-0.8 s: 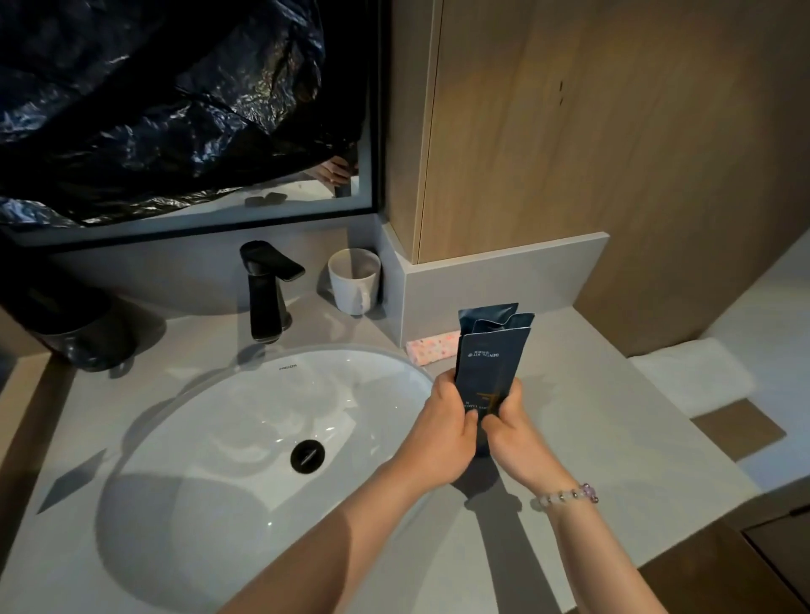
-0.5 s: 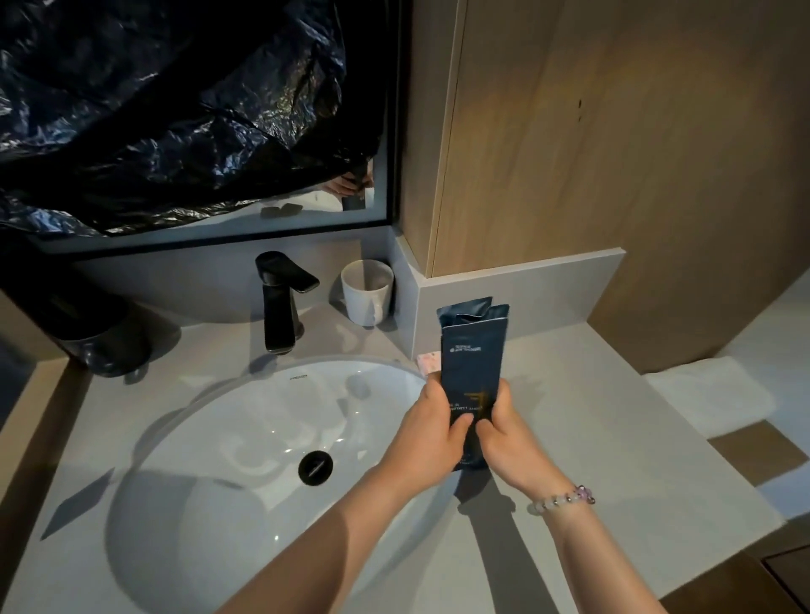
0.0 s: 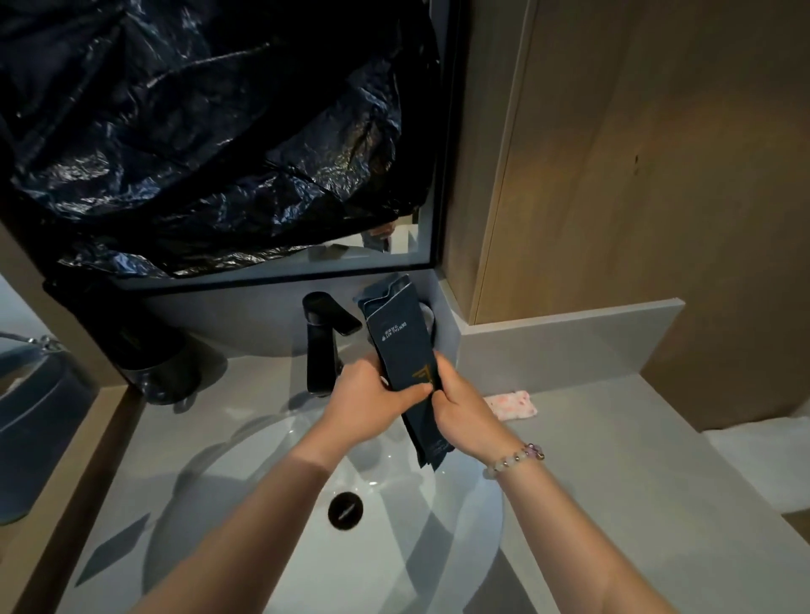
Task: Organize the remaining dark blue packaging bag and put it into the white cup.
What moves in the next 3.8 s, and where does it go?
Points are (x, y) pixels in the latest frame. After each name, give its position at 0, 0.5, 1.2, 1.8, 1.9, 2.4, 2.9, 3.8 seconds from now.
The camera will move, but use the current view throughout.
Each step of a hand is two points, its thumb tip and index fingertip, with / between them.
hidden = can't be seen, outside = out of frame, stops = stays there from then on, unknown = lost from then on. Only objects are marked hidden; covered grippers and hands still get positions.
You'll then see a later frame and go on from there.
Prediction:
bunch of dark blue packaging bags: (409, 367) (382, 317) (374, 268) (392, 283) (389, 284) (379, 294) stops
left hand: (427, 384)/(417, 359) (399, 329)/(395, 314) (388, 274)/(368, 282) (402, 293)/(383, 293) (399, 295)/(382, 297) (392, 301)/(375, 311) (384, 277)/(364, 294) (425, 363)/(397, 339)
right hand: (431, 383)/(409, 340) (409, 346)/(406, 297) (392, 439)/(398, 384) (389, 441)/(396, 384) (390, 442)/(396, 384) (392, 441)/(396, 383) (392, 441)/(396, 384) (395, 447)/(401, 389)

